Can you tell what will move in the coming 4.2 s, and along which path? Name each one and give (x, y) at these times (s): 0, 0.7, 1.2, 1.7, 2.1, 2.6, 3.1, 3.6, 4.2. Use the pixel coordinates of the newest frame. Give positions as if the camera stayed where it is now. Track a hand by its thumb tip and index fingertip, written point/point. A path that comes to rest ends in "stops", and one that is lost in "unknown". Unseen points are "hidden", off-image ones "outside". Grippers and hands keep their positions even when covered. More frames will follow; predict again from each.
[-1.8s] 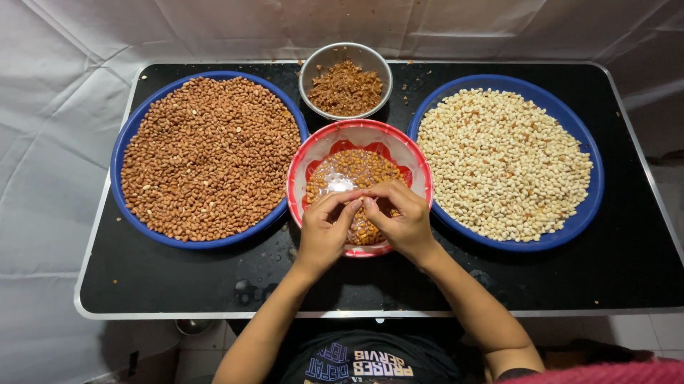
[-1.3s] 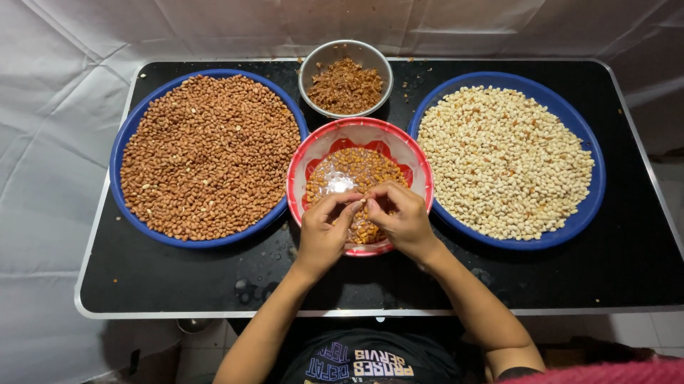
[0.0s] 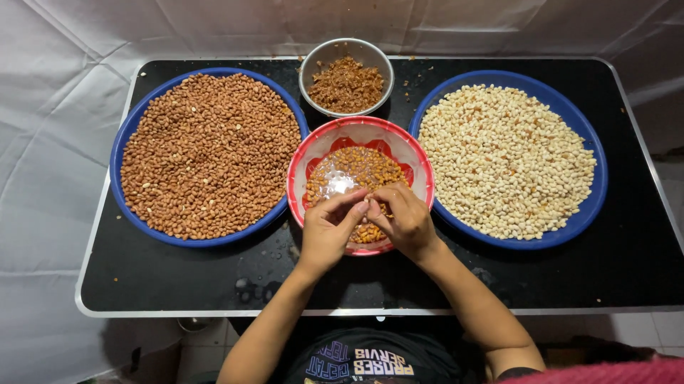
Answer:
left hand: (369, 205)/(367, 188) (356, 199)/(355, 180) (362, 204)/(362, 191) (366, 203)/(360, 186) (365, 203)/(355, 183) (361, 196)/(351, 182) (349, 191)/(336, 183) (316, 196)/(318, 188) (314, 200)/(306, 182)
right hand: (367, 198)/(371, 199) (381, 192)/(381, 195) (366, 198)/(367, 199) (374, 196)/(375, 197) (377, 196)/(376, 196) (382, 198)/(387, 201) (427, 166)/(426, 171) (401, 157)/(390, 144) (367, 89)/(351, 73)

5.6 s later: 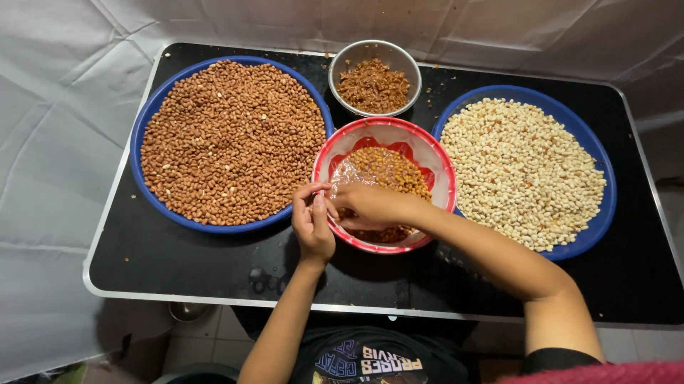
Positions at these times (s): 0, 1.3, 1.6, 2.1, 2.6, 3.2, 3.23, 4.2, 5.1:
left hand: (315, 197)/(320, 188) (322, 198)/(323, 190) (338, 193)/(340, 186) (364, 164)/(396, 167) (357, 161)/(383, 163) (364, 167)/(390, 166) (366, 167)/(391, 166) (400, 184)/(399, 180) (397, 175)/(401, 181)
right hand: (341, 228)/(335, 217) (360, 231)/(346, 218) (368, 225)/(355, 213) (387, 190)/(370, 175) (383, 194)/(377, 182) (381, 189)/(376, 175) (380, 189)/(375, 177) (397, 186)/(395, 181) (400, 182)/(400, 174)

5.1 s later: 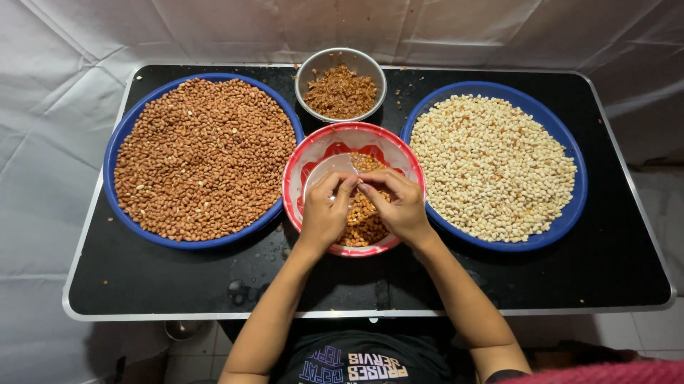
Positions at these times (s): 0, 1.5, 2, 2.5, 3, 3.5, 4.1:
left hand: (354, 177)/(361, 183) (315, 178)/(324, 177) (316, 176)/(319, 193) (348, 192)/(343, 196) (350, 196)/(350, 201) (342, 191)/(343, 207) (336, 191)/(343, 207)
right hand: (360, 185)/(358, 176) (419, 160)/(410, 150) (341, 205)/(341, 201) (345, 193)/(337, 186) (355, 193)/(348, 194) (348, 192)/(342, 191) (343, 200)/(342, 185)

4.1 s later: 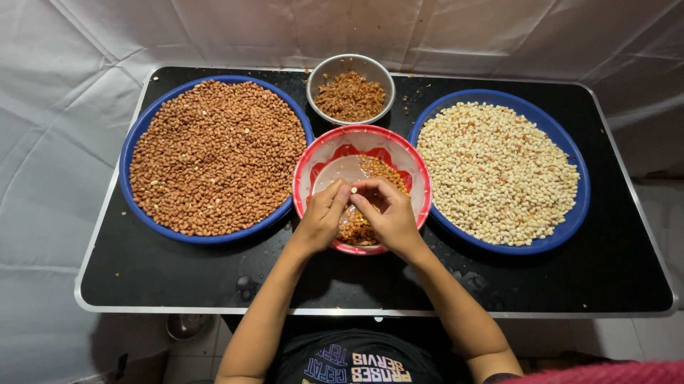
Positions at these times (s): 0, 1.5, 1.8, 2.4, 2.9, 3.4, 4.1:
soaked peanut: hidden hidden hidden hidden (352, 187) (358, 189) (367, 188)
left hand: (346, 187)/(352, 204) (341, 178)/(349, 175) (335, 181)/(346, 176) (343, 178)/(346, 181) (344, 181)/(354, 181) (362, 190)/(359, 198) (364, 187)/(365, 198)
right hand: (353, 196)/(352, 181) (359, 225)/(360, 219) (418, 179)/(417, 170) (348, 220)/(343, 213) (355, 200)/(353, 192) (364, 191)/(360, 190) (364, 193)/(363, 184)

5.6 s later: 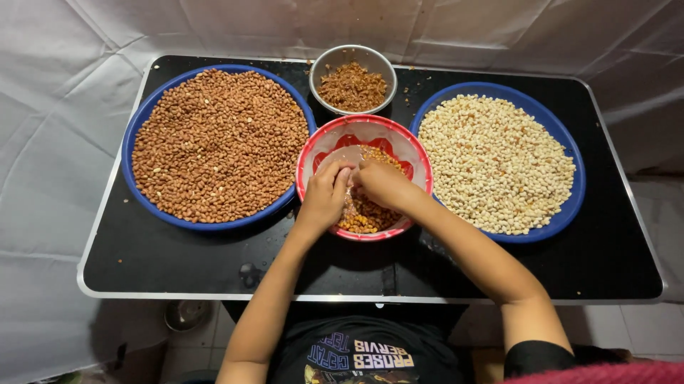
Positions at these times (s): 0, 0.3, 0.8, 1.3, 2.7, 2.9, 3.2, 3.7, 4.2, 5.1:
left hand: (348, 168)/(356, 166) (353, 168)/(350, 185) (366, 175)/(365, 190) (358, 173)/(363, 195) (352, 166)/(351, 192) (349, 165)/(352, 185) (337, 163)/(347, 163) (347, 168)/(351, 163) (349, 169)/(352, 164) (359, 171)/(355, 179)
right hand: (361, 193)/(361, 189) (365, 178)/(366, 175) (363, 182)/(361, 180) (373, 181)/(365, 177) (478, 151)/(488, 131) (481, 151)/(480, 139) (412, 162)/(401, 158) (348, 195)/(346, 191) (371, 190)/(367, 186) (356, 178)/(353, 171)

